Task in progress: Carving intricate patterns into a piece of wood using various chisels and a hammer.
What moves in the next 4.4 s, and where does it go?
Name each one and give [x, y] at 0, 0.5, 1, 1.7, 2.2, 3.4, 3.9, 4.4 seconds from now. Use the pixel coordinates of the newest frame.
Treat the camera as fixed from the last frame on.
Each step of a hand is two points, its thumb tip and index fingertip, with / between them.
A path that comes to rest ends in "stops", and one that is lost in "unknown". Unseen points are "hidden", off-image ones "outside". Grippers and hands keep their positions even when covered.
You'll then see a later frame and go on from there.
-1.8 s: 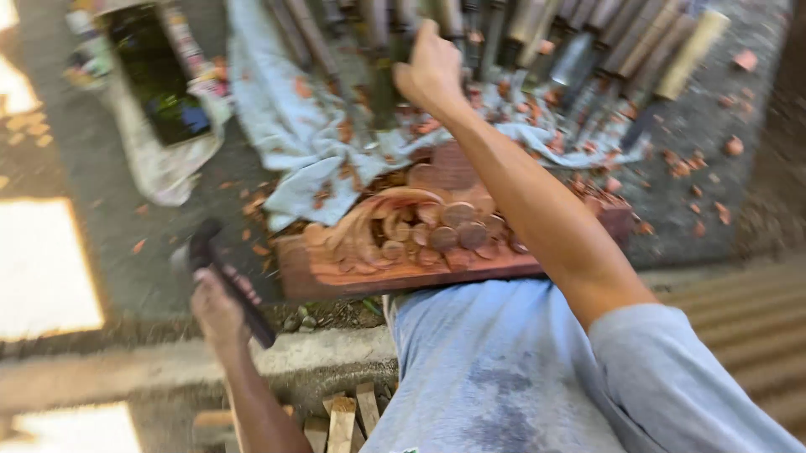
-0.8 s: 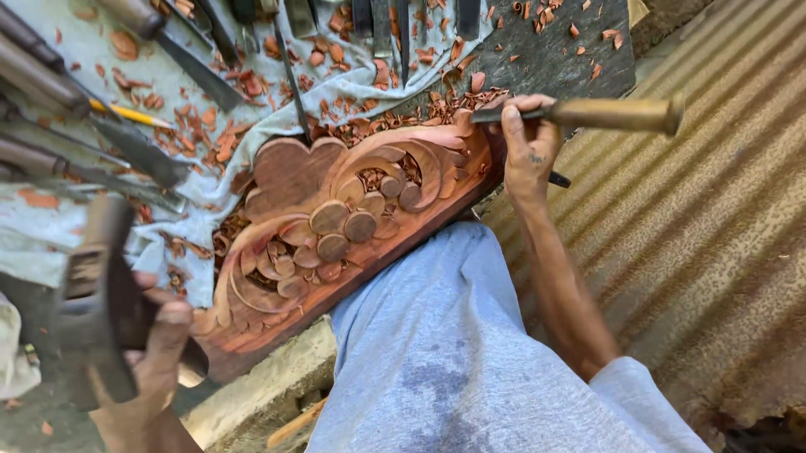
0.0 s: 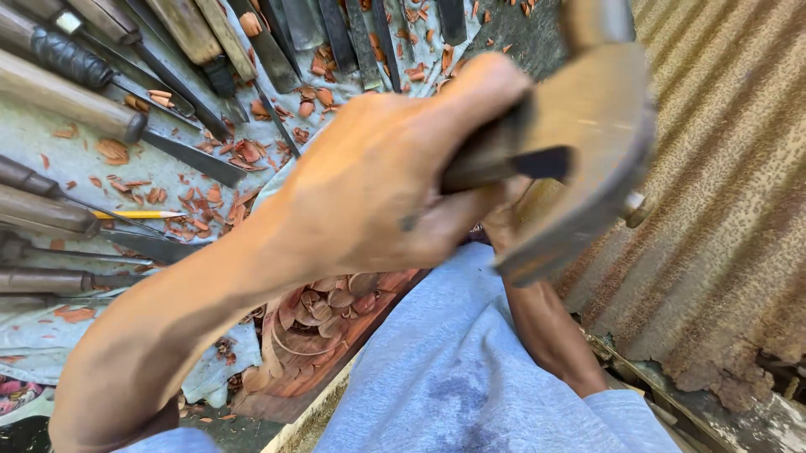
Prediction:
claw hammer with dark handle: [554, 145] [637, 158] [639, 98] [561, 93] [534, 60] [491, 69] [526, 85] [495, 94]
gouge chisel with flared wooden handle: [617, 204] [480, 121] [556, 126] hidden hidden hidden hidden [585, 155]
left hand: [507, 192]/[509, 110] [668, 180]/[784, 97] [686, 160]/[689, 170] [737, 158]/[708, 152] [596, 69]/[580, 61] [597, 46]/[592, 43] [547, 49]/[551, 52] [468, 99]/[505, 40]
right hand: [525, 145]/[529, 144] [527, 144]/[532, 145] [502, 112]/[506, 106] [497, 117]/[504, 109] [493, 151]/[501, 141] [495, 123]/[508, 104] [497, 108]/[510, 84] [516, 137]/[520, 135]

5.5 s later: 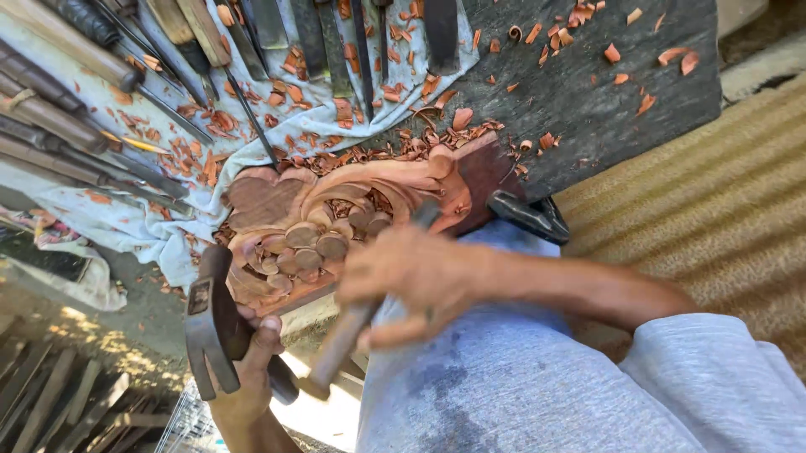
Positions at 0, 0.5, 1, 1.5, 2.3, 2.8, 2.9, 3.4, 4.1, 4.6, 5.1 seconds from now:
claw hammer with dark handle: [229, 330] [267, 323] [270, 316] [276, 311] [258, 411] [346, 341] [308, 387] [215, 400] [242, 393] [343, 321] [287, 337]
gouge chisel with flared wooden handle: [368, 299] [395, 242] [393, 243] [395, 237] [399, 230] [403, 233] [402, 230] [390, 246] [388, 237] [389, 221] [598, 1]
left hand: [275, 321]/[252, 312] [313, 309]/[288, 304] [318, 300]/[299, 300] [323, 296]/[302, 294] [324, 350]/[296, 338] [373, 313]/[343, 323] [321, 316]/[320, 342] [282, 345]/[285, 361] [305, 348]/[281, 350] [360, 321]/[332, 333] [313, 320]/[293, 328]
right hand: [368, 346]/[359, 310] [400, 305]/[395, 252] [400, 305]/[394, 250] [401, 298]/[398, 243] [406, 282]/[390, 234] [407, 281]/[393, 234] [405, 282]/[395, 233] [399, 316]/[403, 250] [385, 292]/[387, 236] [387, 282]/[383, 230] outside

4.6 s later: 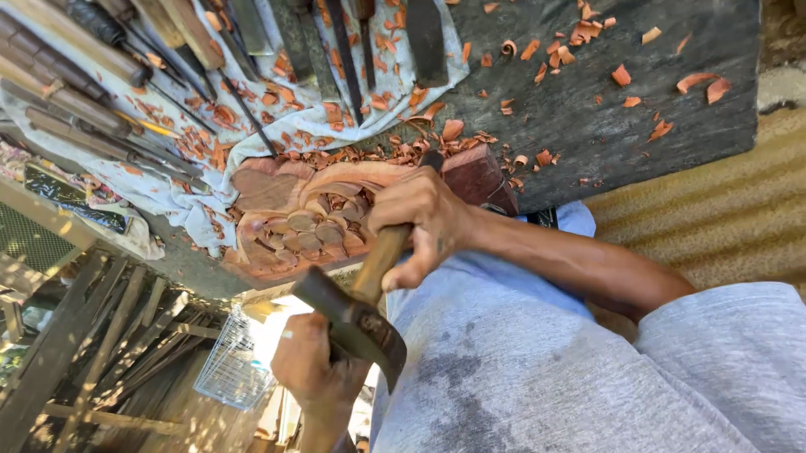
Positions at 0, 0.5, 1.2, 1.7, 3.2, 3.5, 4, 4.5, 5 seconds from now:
claw hammer with dark handle: [346, 330] [294, 339] [303, 317] [322, 334] [370, 408] [381, 376] [388, 373] [373, 388] [329, 387]
gouge chisel with flared wooden handle: [393, 237] [492, 202] [387, 255] [438, 244] [485, 287] [464, 252] [467, 253] [464, 260] [466, 322]
left hand: [363, 330]/[335, 343] [318, 324]/[299, 330] [325, 327]/[311, 305] [353, 326]/[334, 327] [405, 352]/[388, 373] [398, 340]/[379, 349] [408, 336]/[392, 345] [415, 359]/[402, 364] [364, 358]/[346, 369]
right hand: [389, 300]/[387, 244] [709, 4]/[614, 10] [535, 154]/[517, 138] [413, 273]/[426, 254] [432, 289]/[446, 276] [419, 260]/[437, 247] [414, 255]/[433, 245] [401, 243]/[424, 238] [405, 312]/[431, 303]

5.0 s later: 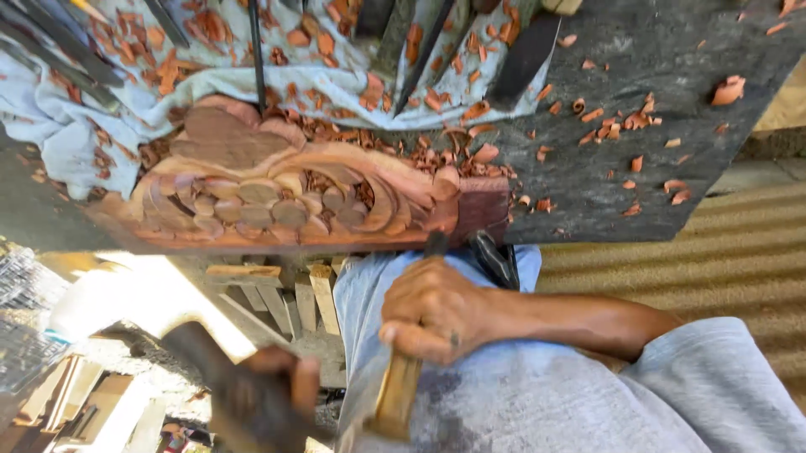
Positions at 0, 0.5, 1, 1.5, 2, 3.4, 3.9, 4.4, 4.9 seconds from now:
claw hammer with dark handle: [258, 396] [309, 261] [264, 263] [271, 266] [277, 207] [236, 218] [269, 239] [263, 243] [257, 229]
gouge chisel with flared wooden handle: [411, 340] [469, 350] [569, 366] [782, 402] outside outside stops
left hand: [309, 368]/[281, 376] [325, 284]/[303, 279] [283, 274]/[257, 262] [291, 280]/[264, 264] [297, 230]/[269, 224] [268, 227]/[245, 212] [293, 245]/[273, 227] [291, 239]/[267, 227] [292, 232]/[260, 224]

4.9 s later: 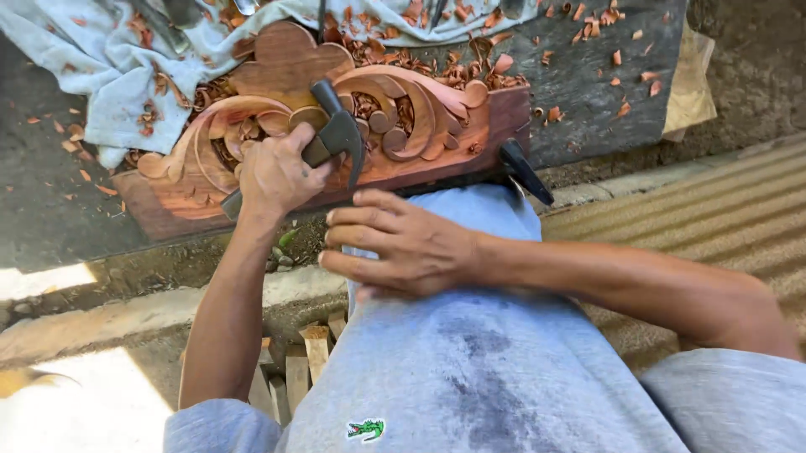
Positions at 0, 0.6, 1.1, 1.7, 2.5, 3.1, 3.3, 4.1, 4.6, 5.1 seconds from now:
claw hammer with dark handle: [302, 155] [306, 151] [304, 152] [303, 173] [195, 185] [148, 186] [158, 177] stops
left hand: [336, 157]/[308, 146] [340, 158]/[311, 145] [336, 162]/[315, 142] [330, 171]/[305, 166] [247, 190]/[216, 152] [253, 120]/[229, 87] [288, 58]/[274, 35] outside outside outside
right hand: [354, 311]/[321, 269] outside [605, 394]/[545, 343] [667, 174]/[677, 169] [678, 187]/[686, 185] [675, 42]/[666, 83] [676, 34]/[665, 77] outside/[692, 32] outside/[691, 28] outside/[691, 31]

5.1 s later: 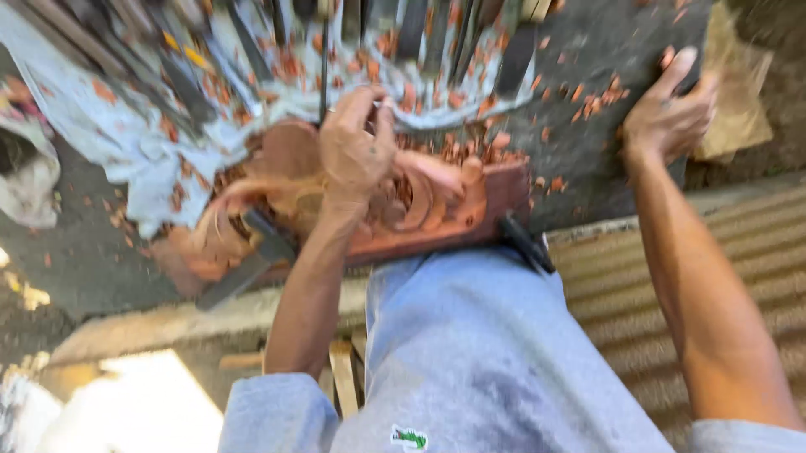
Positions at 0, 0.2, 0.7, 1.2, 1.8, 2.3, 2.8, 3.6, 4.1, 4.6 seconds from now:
left hand: [388, 103]/[386, 96] [345, 148]/[337, 138] [346, 171]/[333, 163] outside/[428, 428] [386, 406]/[386, 390] [432, 218]/[424, 180] [446, 212]/[432, 176] [440, 236]/[426, 191] [344, 219]/[344, 196] [244, 87]/[238, 54]
right hand: [689, 50]/[686, 82] [691, 44]/[693, 74] [704, 38]/[700, 74] [717, 30]/[702, 71] [704, 6]/[708, 41] [692, 7]/[685, 40] [698, 7]/[692, 40] [688, 25]/[698, 55] [678, 194]/[669, 192] [587, 304]/[561, 285]

